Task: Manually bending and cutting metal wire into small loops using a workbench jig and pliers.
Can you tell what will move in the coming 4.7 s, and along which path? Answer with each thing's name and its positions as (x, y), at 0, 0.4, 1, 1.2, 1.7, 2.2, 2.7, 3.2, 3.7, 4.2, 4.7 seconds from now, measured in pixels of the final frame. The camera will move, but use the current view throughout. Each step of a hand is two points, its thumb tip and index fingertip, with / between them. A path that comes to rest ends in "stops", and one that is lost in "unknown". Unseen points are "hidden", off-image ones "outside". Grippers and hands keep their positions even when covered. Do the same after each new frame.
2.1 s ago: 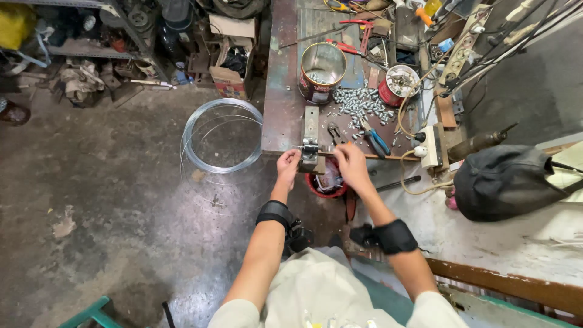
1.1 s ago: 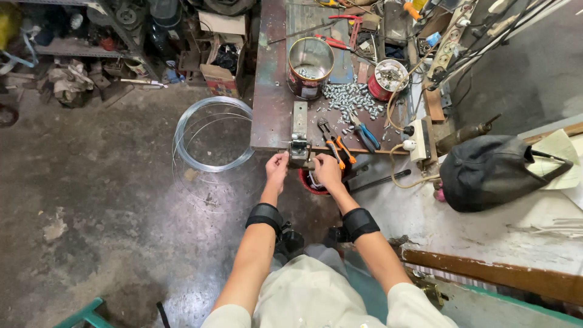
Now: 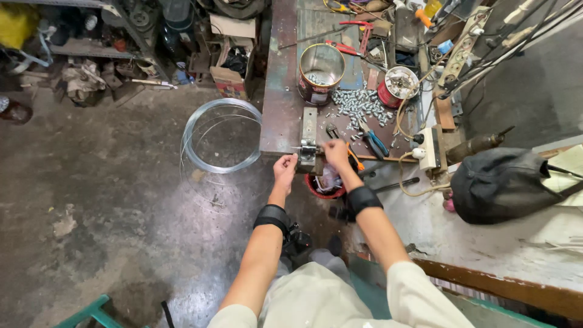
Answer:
metal crank handle of the jig: (322, 149) (325, 158) (318, 158) (318, 170) (320, 144) (320, 140) (320, 138) (316, 164) (320, 140) (318, 169) (318, 147)
thin metal wire strand: (294, 162) (295, 161) (293, 163) (293, 162) (291, 162) (290, 171) stops
left hand: (296, 155)/(297, 159) (297, 154)/(298, 159) (294, 155)/(295, 158) (294, 154)/(295, 158) (292, 152)/(294, 155) (292, 164)/(292, 167) (291, 169)/(290, 171) stops
right hand: (323, 142)/(326, 144) (329, 161)/(328, 158) (320, 157)/(323, 160) (323, 178)/(323, 178) (327, 136)/(326, 135) (328, 131)/(327, 131) (326, 125)/(326, 125) (319, 165)/(320, 169) (324, 126)/(327, 127) (324, 177)/(324, 179) (322, 140)/(325, 141)

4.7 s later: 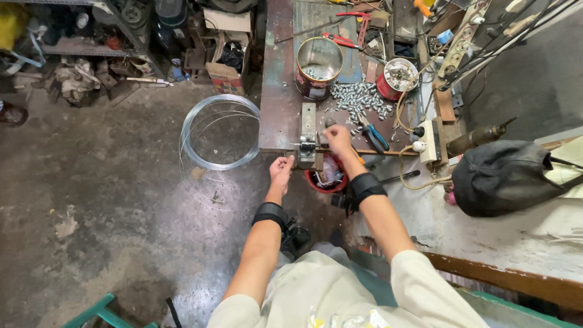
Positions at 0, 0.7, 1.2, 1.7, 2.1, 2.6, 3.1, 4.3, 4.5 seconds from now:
metal crank handle of the jig: (319, 138) (320, 133) (321, 161) (319, 134) (318, 132) (316, 159) (321, 144) (320, 163) (319, 163)
thin metal wire strand: (291, 163) (290, 161) (289, 161) (290, 161) (289, 165) (289, 167) (290, 166) (290, 171) (288, 175)
left hand: (293, 156)/(290, 163) (291, 154)/(289, 161) (291, 155)/(289, 161) (291, 154)/(289, 161) (290, 160)/(288, 168) (290, 160)/(288, 168) (291, 158)/(288, 167) (292, 165)/(290, 174) (290, 169)/(288, 177)
right hand: (323, 131)/(326, 132) (325, 121)/(327, 122) (328, 166)/(327, 165) (325, 120)/(325, 121) (324, 120)/(324, 120) (320, 163)/(319, 163) (330, 139)/(331, 142) (323, 167)/(325, 168) (322, 170)/(324, 170)

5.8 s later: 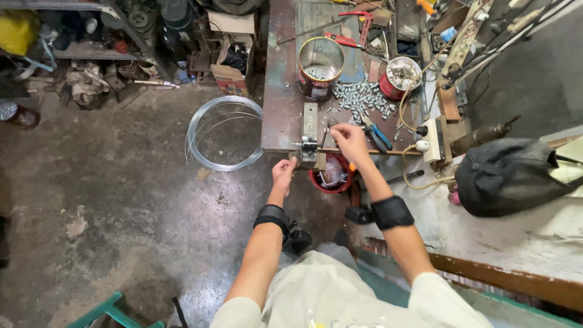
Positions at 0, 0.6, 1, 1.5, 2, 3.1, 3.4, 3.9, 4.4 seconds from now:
metal crank handle of the jig: (324, 136) (322, 160) (320, 138) (327, 148) (321, 143) (318, 156) (324, 158) (319, 156) (323, 141)
left hand: (294, 158)/(292, 166) (296, 155)/(294, 163) (295, 154)/(292, 162) (297, 151)/(295, 160) (293, 161)/(292, 170) (291, 169)/(288, 178) (294, 168)/(290, 177) (293, 165)/(288, 175) (295, 163)/(291, 170)
right hand: (331, 132)/(331, 129) (329, 173)/(327, 170) (325, 130)/(326, 129) (333, 146)/(333, 143) (324, 138)/(325, 138) (320, 160)/(322, 160) (328, 163)/(330, 160) (320, 154)/(324, 157) (331, 124)/(332, 124)

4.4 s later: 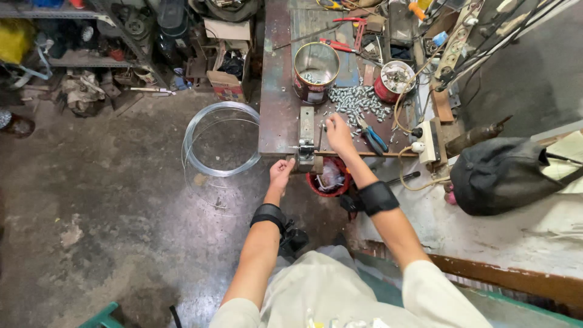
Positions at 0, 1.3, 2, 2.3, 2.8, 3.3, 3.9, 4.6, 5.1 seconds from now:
metal crank handle of the jig: (321, 137) (315, 136) (317, 136) (316, 136) (313, 143) (316, 163) (313, 137) (316, 160) (317, 143)
left hand: (293, 159)/(290, 167) (292, 150)/(293, 154) (292, 152)/(292, 158) (293, 152)/(292, 159) (291, 154)/(288, 163) (293, 155)/(290, 164) (291, 153)/(288, 162) (293, 151)/(292, 160) (292, 149)/(292, 158)
right hand: (328, 120)/(329, 120) (322, 120)/(324, 124) (322, 119)/(324, 123) (321, 117)/(322, 121) (315, 132)/(316, 136) (321, 170)/(320, 174) (315, 125)/(315, 126) (320, 169)/(320, 169) (323, 136)/(321, 137)

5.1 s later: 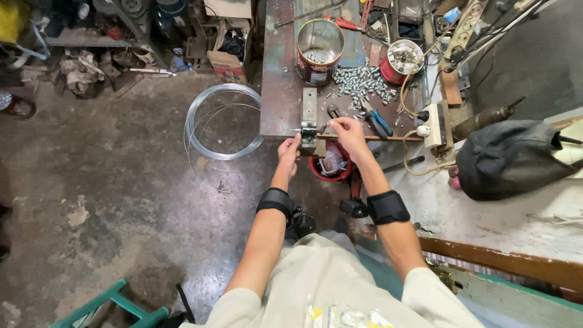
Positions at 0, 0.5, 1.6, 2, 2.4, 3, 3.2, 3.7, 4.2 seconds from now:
metal crank handle of the jig: (324, 128) (324, 115) (318, 140) (319, 143) (326, 133) (321, 135) (321, 148) (319, 127) (323, 139)
thin metal wire strand: (297, 141) (297, 142) (295, 151) (296, 154) (297, 153) (295, 151) (296, 150) (295, 148) (296, 154)
left hand: (298, 135)/(298, 144) (298, 136)/(297, 143) (295, 145)/(293, 151) (297, 149)/(294, 154) (299, 148)/(294, 152) (297, 145)/(292, 149) (297, 144)/(292, 148) (296, 141)/(292, 146) (297, 149)/(294, 154)
right hand: (331, 122)/(328, 123) (329, 100)/(328, 105) (321, 140)/(321, 140) (323, 150)/(324, 148) (333, 131)/(330, 132) (323, 133)/(322, 134) (325, 157)/(325, 157) (323, 118)/(323, 118) (324, 138)/(324, 137)

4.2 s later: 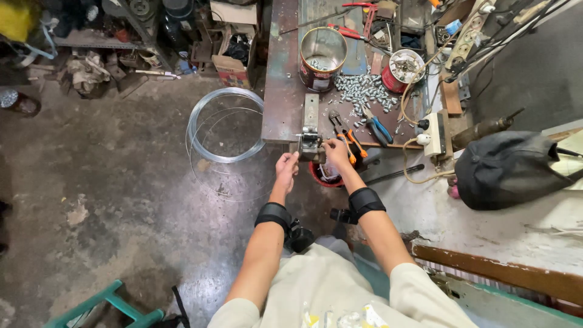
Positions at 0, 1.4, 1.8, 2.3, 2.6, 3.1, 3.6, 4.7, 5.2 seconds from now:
metal crank handle of the jig: (322, 144) (322, 151) (326, 126) (322, 152) (325, 134) (320, 143) (321, 149) (323, 136) (319, 157)
left hand: (297, 153)/(294, 158) (298, 152)/(299, 151) (300, 151)/(300, 151) (298, 148)/(291, 147) (298, 146)/(290, 147) (293, 143)/(286, 143) (297, 146)/(292, 147) (293, 160)/(287, 161) (293, 158)/(286, 159)
right hand: (324, 143)/(324, 143) (327, 162)/(327, 160) (334, 114)/(334, 112) (326, 160)/(325, 163) (334, 133)/(332, 131) (322, 143)/(322, 143) (324, 151)/(324, 151) (332, 132)/(332, 128) (323, 167)/(325, 167)

